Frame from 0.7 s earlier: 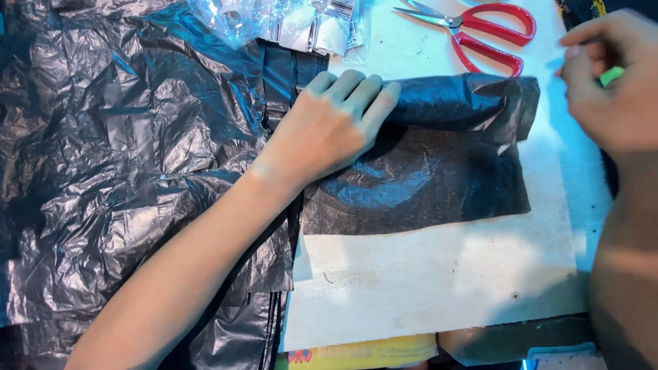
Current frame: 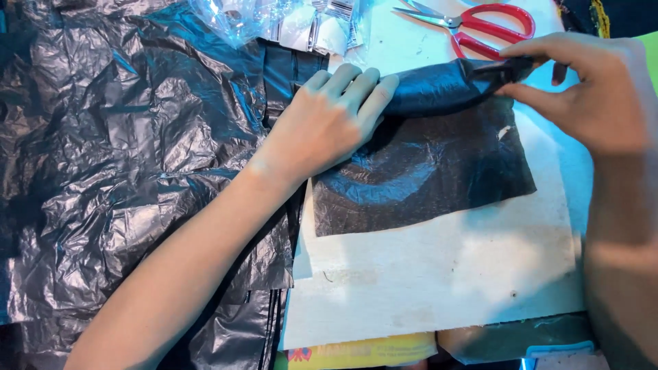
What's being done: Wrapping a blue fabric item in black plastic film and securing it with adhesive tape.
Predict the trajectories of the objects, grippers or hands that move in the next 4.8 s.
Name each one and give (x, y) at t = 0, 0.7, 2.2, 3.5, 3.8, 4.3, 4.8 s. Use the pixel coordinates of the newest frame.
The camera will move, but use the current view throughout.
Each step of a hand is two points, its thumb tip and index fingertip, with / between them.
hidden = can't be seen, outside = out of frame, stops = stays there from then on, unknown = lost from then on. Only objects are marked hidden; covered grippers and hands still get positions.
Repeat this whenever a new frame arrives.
small black plastic film sheet: (424, 146) (418, 142) (418, 130) (409, 149) (411, 161) (439, 123) (439, 107)
blue fabric item with white stripes: hidden hidden hidden hidden hidden (443, 72) (449, 55)
left hand: (358, 104)/(390, 74) (351, 100)/(382, 69) (321, 45)/(313, 32) (380, 106)/(410, 89) (401, 111)/(401, 116) (391, 161)/(367, 140) (386, 172)/(386, 153)
right hand: (504, 98)/(515, 48) (457, 95)/(486, 38) (460, 98)/(470, 63) (443, 116)/(451, 77) (431, 120)/(452, 82) (481, 85)/(498, 44) (473, 55)/(475, 34)

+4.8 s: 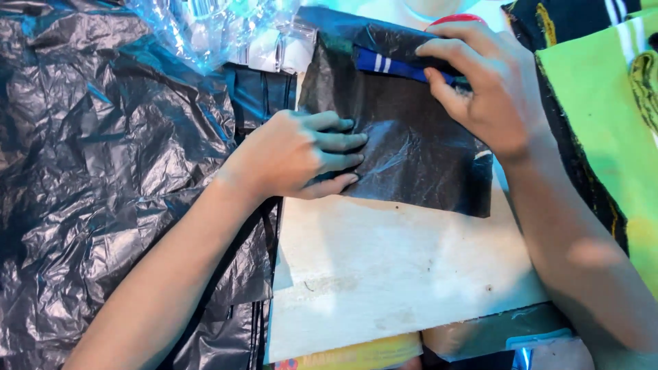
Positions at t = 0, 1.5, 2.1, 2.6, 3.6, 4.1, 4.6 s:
small black plastic film sheet: (399, 115) (397, 128) (394, 121) (395, 117) (387, 174) (397, 175) (384, 183)
blue fabric item with white stripes: (403, 68) hidden hidden hidden (397, 130) (421, 109) (407, 113)
left hand: (355, 179)/(356, 160) (359, 218)/(345, 172) (362, 213)/(393, 142) (366, 186)/(363, 150) (371, 136)/(338, 87) (370, 165)/(393, 122) (331, 106)/(330, 51)
right hand: (425, 66)/(423, 48) (405, 112)/(412, 88) (395, 102)/(409, 67) (405, 90)/(409, 58) (416, 133)/(413, 91) (415, 126)/(418, 67) (407, 145)/(410, 82)

